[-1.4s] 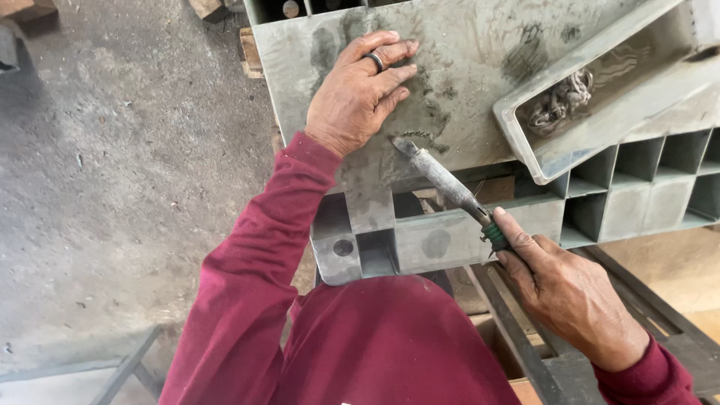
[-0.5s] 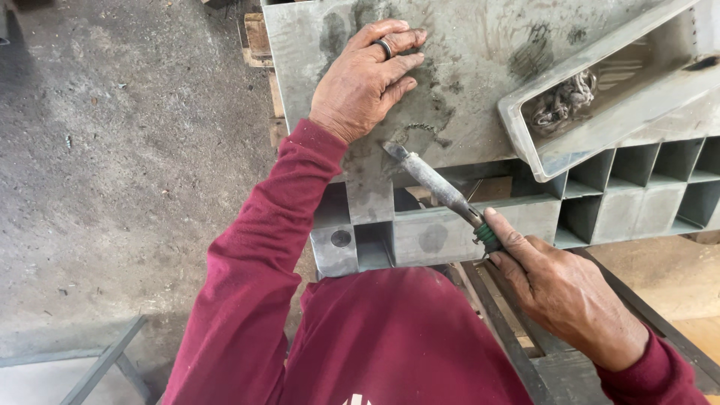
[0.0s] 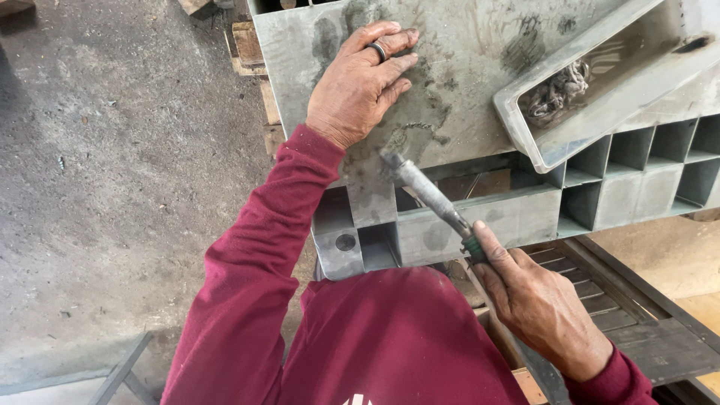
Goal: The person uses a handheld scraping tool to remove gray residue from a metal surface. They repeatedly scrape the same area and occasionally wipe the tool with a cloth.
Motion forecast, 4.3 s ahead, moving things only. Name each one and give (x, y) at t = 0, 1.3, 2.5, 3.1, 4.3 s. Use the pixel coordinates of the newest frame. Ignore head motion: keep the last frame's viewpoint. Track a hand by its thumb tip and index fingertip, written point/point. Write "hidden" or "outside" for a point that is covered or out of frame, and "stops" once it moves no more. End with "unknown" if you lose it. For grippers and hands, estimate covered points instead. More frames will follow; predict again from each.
green-handled metal scraping iron: (450, 215) (480, 193) (482, 191) (481, 189) (472, 192)
right hand: (481, 273)/(478, 214) (509, 248)/(511, 197) (512, 248)/(513, 189) (510, 246)/(515, 186) (506, 256)/(506, 199)

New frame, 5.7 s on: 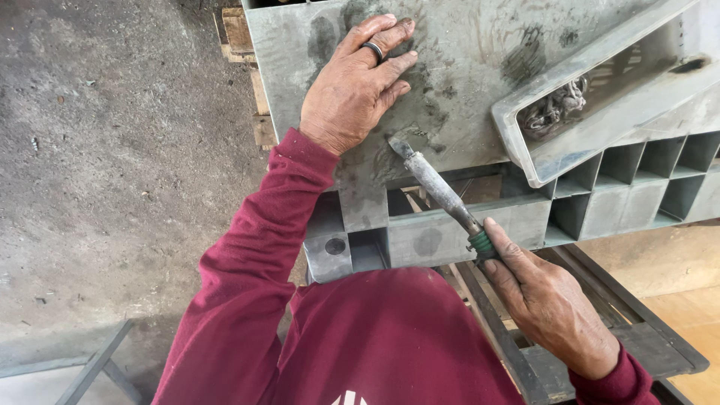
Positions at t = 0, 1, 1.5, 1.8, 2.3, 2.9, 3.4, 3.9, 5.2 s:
green-handled metal scraping iron: (458, 210) (465, 207) (461, 204) (466, 210) (484, 217) (544, 197) (569, 189) (563, 185) (577, 187)
crumpled gray cloth: (555, 107) (555, 107) (555, 107) (555, 107) (555, 107) (677, 75) (651, 69) outside (704, 49)
rectangular plastic tub: (611, 87) (611, 87) (611, 87) (611, 87) (667, 59) outside stops
left hand: (406, 91)/(412, 54) (403, 91)/(411, 56) (406, 95)/(417, 60) (540, 101)/(525, 62) (570, 91)/(551, 78) (698, 67)/(690, 65) (713, 28)/(697, 33) outside outside
right hand: (488, 268)/(489, 216) (488, 270)/(499, 218) (484, 268)/(494, 220) (476, 263)/(491, 224) (487, 272)/(501, 236) (543, 249)/(558, 214) (571, 239)/(582, 204) (567, 238)/(578, 200) (578, 239)/(594, 203)

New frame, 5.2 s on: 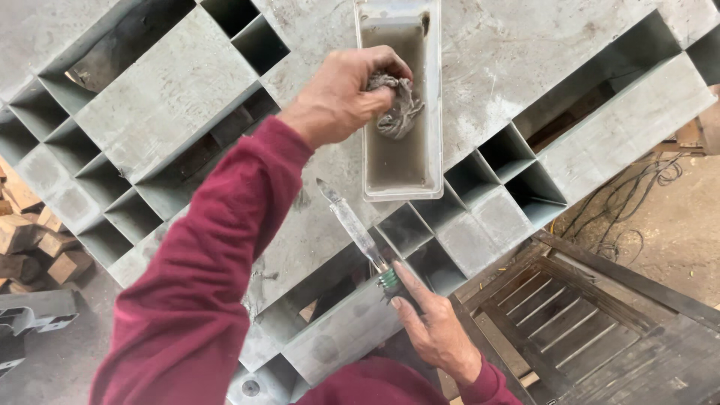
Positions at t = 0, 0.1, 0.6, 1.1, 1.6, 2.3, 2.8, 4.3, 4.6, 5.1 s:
green-handled metal scraping iron: (374, 254) (373, 254) (379, 254) (396, 244) (356, 270) (325, 295) (305, 312) (289, 305) (295, 302) (301, 288)
crumpled gray cloth: (395, 105) (394, 105) (377, 135) (361, 166) (259, 264) (270, 261) (248, 249) (245, 191) stops
rectangular plastic tub: (401, 98) (401, 98) (418, 102) (456, 109) stops
left hand: (388, 90)/(406, 81) (400, 92)/(418, 76) (457, 108)/(440, 123) (350, 191)/(350, 165) (236, 285)/(227, 274) (227, 300)/(238, 282) (214, 272)/(214, 262) (218, 216)/(207, 200) stops
right hand: (396, 302)/(398, 260) (396, 302)/(398, 262) (397, 299)/(400, 260) (413, 295)/(417, 261) (376, 326)/(381, 287) (341, 349)/(348, 308) (327, 364)/(326, 324) (310, 355)/(304, 311) (315, 351)/(314, 304) (328, 336)/(323, 280)

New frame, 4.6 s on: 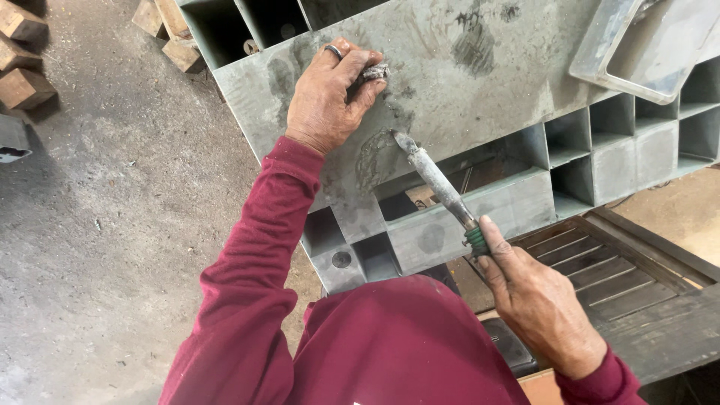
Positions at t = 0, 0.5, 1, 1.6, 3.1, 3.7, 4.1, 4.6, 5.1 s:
green-handled metal scraping iron: (458, 208) (465, 195) (467, 194) (467, 194) (454, 208) (452, 210) (448, 204) (448, 203) (433, 205)
crumpled gray cloth: (375, 72) (373, 73) (375, 74) (369, 70) (365, 74) (361, 73) stops
left hand: (381, 86)/(376, 59) (380, 85)/(372, 58) (381, 86)/(373, 60) (376, 82)/(368, 56) (371, 86)/(364, 61) (366, 84)/(359, 61) stops
right hand: (483, 265)/(486, 215) (501, 251)/(499, 190) (503, 250)/(499, 189) (501, 251)/(497, 190) (485, 268)/(483, 212) (475, 270)/(479, 219) (476, 265)/(477, 211) (473, 263)/(473, 210) (467, 264)/(464, 212)

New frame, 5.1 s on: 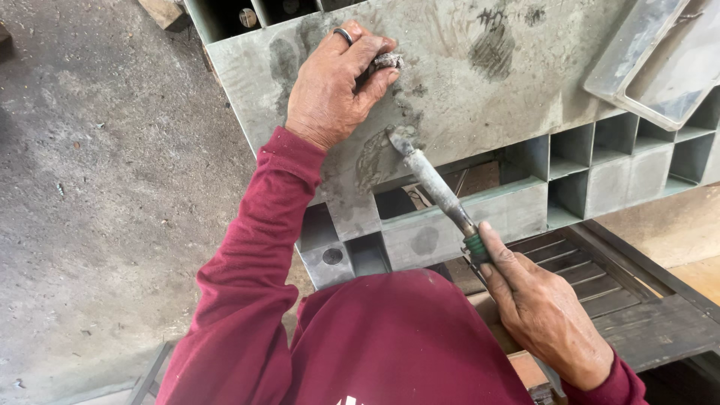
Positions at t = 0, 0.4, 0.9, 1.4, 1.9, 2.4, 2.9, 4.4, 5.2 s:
green-handled metal scraping iron: (453, 210) (447, 208) (429, 221) (440, 215) (450, 215) (459, 213) (445, 222) (447, 213) (436, 234)
crumpled gray cloth: (387, 61) (387, 58) (382, 58) (383, 58) (384, 56) (380, 55) (383, 54) (377, 51) (343, 144)
left hand: (396, 75)/(389, 43) (395, 73)/(389, 42) (391, 73)/(386, 40) (390, 72)/(384, 41) (389, 71)/(385, 41) (388, 71)/(382, 40) (389, 69)/(383, 38) (385, 66)/(380, 34) (340, 163)/(344, 137)
right hand: (484, 273)/(485, 220) (476, 270)/(477, 219) (458, 281)/(458, 227) (463, 275)/(468, 224) (470, 274)/(476, 224) (481, 277)/(486, 227) (474, 283)/(474, 232) (473, 271)/(473, 221) (466, 292)/(466, 244)

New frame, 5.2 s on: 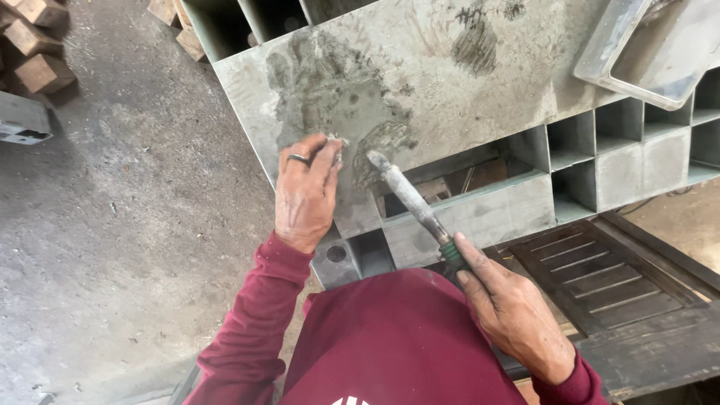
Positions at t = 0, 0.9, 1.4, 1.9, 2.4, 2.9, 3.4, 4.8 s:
green-handled metal scraping iron: (431, 225) (481, 216) (482, 207) (473, 205) (445, 216) (427, 214) (434, 208) (442, 202)
crumpled gray cloth: (336, 146) (411, 136) (419, 105) (414, 89) (337, 171) (337, 165) (337, 165) (349, 159)
left hand: (335, 165)/(337, 140) (404, 149)/(409, 117) (415, 115)/(417, 97) (396, 92)/(409, 76) (340, 176)/(330, 157) (342, 173)/(330, 154) (342, 174)/(330, 154) (353, 167)/(340, 145)
right hand: (463, 279)/(460, 232) (494, 276)/(506, 237) (494, 269)/(506, 231) (484, 269)/(496, 226) (461, 276)/(469, 233) (452, 275)/(455, 226) (457, 267)/(461, 218) (463, 261)/(468, 212)

